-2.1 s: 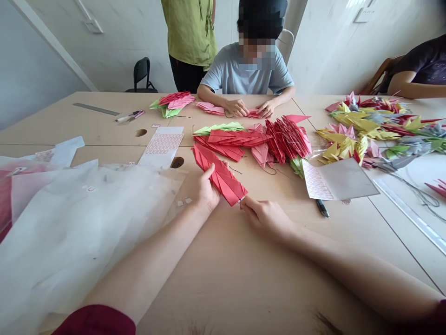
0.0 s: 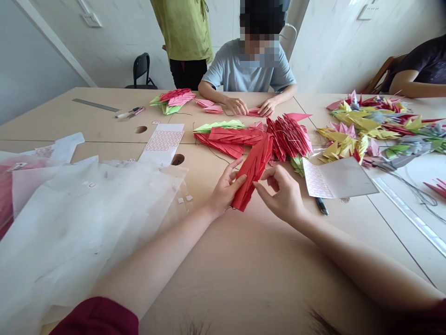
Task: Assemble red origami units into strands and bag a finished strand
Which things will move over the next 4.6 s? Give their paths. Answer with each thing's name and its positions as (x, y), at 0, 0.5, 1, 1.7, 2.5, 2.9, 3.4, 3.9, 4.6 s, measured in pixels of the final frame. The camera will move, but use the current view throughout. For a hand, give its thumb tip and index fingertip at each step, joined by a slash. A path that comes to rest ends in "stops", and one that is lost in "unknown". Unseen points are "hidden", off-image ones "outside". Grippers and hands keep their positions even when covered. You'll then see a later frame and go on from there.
red origami strand: (253, 171) (253, 185) (252, 194) (248, 190) (248, 191) (248, 183) (245, 185) (251, 185) (244, 190)
left hand: (248, 176)/(244, 159) (230, 165)/(238, 172) (242, 190)/(243, 176) (245, 209)/(237, 183) (240, 197)/(239, 169) (232, 190)/(233, 172) (237, 195)/(235, 176) (247, 202)/(247, 174) (226, 182)/(223, 164)
right hand: (260, 183)/(262, 180) (273, 185)/(264, 177) (256, 209)/(249, 182) (247, 199)/(240, 179) (247, 200)/(240, 177) (250, 193)/(237, 178) (246, 196)/(232, 184) (258, 200)/(250, 170) (252, 201)/(245, 176)

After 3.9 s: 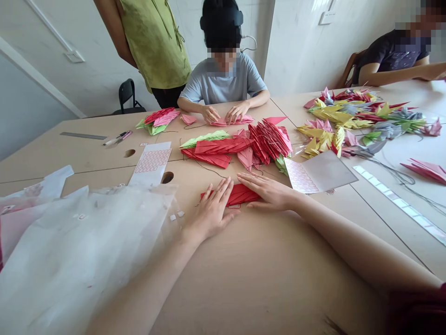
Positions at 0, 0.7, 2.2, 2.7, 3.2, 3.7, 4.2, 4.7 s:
red origami strand: (240, 194) (234, 199) (232, 202) (238, 196) stops
translucent plastic bag: (77, 261) (77, 261) hidden hidden (213, 214) (231, 214) (229, 230) (231, 225)
left hand: (238, 211)/(234, 183) (213, 196)/(209, 178) unknown
right hand: (248, 207)/(237, 179) (242, 209)/(233, 185) (243, 211)/(235, 191) (244, 209)/(234, 188) (243, 207)/(241, 215) (261, 189)/(283, 157) (246, 212)/(246, 211) (255, 216)/(251, 217)

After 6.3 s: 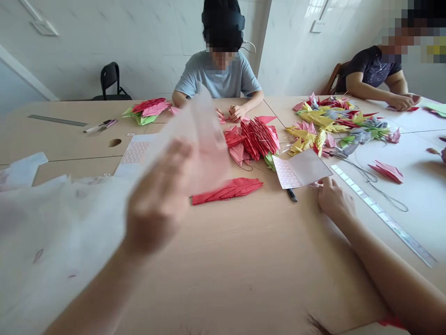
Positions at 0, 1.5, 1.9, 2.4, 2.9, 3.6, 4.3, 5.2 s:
translucent plastic bag: (195, 149) (183, 217) (182, 217) (183, 217) (182, 216) (182, 216) (181, 214) (183, 212)
left hand: (189, 195)/(209, 167) (240, 226)/(237, 190) unknown
right hand: (320, 185)/(319, 185) (238, 206)/(236, 207) (237, 206)/(236, 208) (238, 209)/(235, 207) (238, 209)/(237, 208) (238, 194)/(237, 197) (236, 209)/(236, 203) (237, 206)/(236, 200)

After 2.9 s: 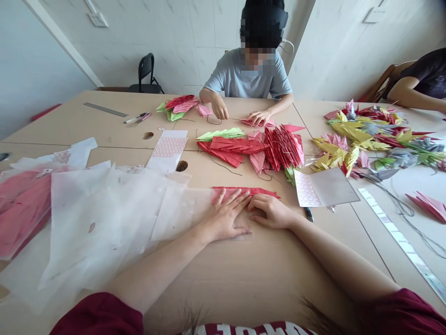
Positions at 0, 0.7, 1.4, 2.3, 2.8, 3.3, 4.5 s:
left hand: (253, 234)/(253, 197) (251, 227)/(253, 197) (248, 220)/(251, 198) (243, 211)/(248, 212) (246, 213)/(251, 214) stops
right hand: (253, 216)/(252, 215) (255, 202)/(254, 205) (251, 216)/(252, 211) (253, 214)/(252, 208) (254, 216)/(253, 218) stops

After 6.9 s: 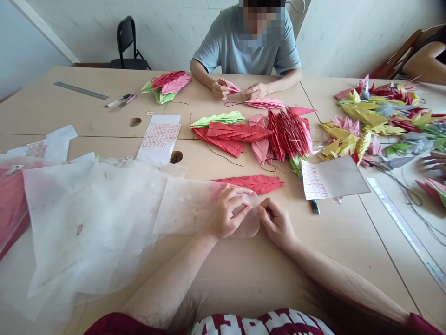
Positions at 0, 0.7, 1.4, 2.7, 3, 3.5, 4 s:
translucent plastic bag: (206, 207) (202, 206) (203, 205) (203, 205) (203, 204) (204, 206) (196, 209)
left hand: (251, 207)/(251, 211) (245, 201)/(247, 202) (244, 200)/(244, 201) (244, 200)/(245, 201) (243, 200)/(245, 201) (240, 196)/(241, 188) (238, 195)/(241, 185)
right hand: (259, 209)/(263, 216) (266, 198)/(266, 204) (355, 198)/(355, 199) (339, 203)/(337, 198) (339, 207)/(337, 197) (324, 211)/(319, 201) (253, 214)/(236, 212)

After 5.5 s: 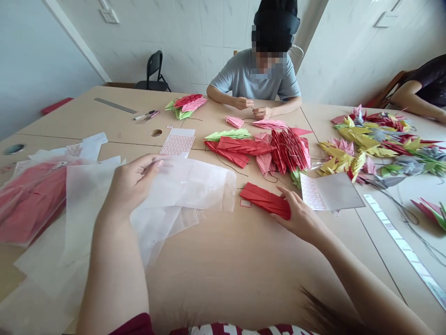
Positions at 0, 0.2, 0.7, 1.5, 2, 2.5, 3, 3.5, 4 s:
red origami strand: (269, 201) (297, 216) (290, 214) (264, 206) (258, 203) (235, 192) (245, 194) (239, 189) (236, 188)
translucent plastic bag: (192, 184) (209, 191) (213, 194) (216, 196) (216, 195) (218, 199) (239, 206) (236, 203) (232, 200)
left hand: (162, 163)/(168, 157) (198, 169)/(195, 154) (245, 201)/(239, 183) (241, 207)/(245, 203) (243, 206)/(247, 198) (248, 209)/(254, 200) (248, 204)/(240, 183) (249, 205)/(237, 180) unknown
right hand: (275, 214)/(279, 188) (303, 222)/(304, 201) (300, 223)/(302, 204) (267, 222)/(267, 195) (284, 220)/(278, 214) (261, 208)/(255, 206) (276, 212)/(270, 210) (269, 206)/(262, 206) (271, 204)/(265, 203)

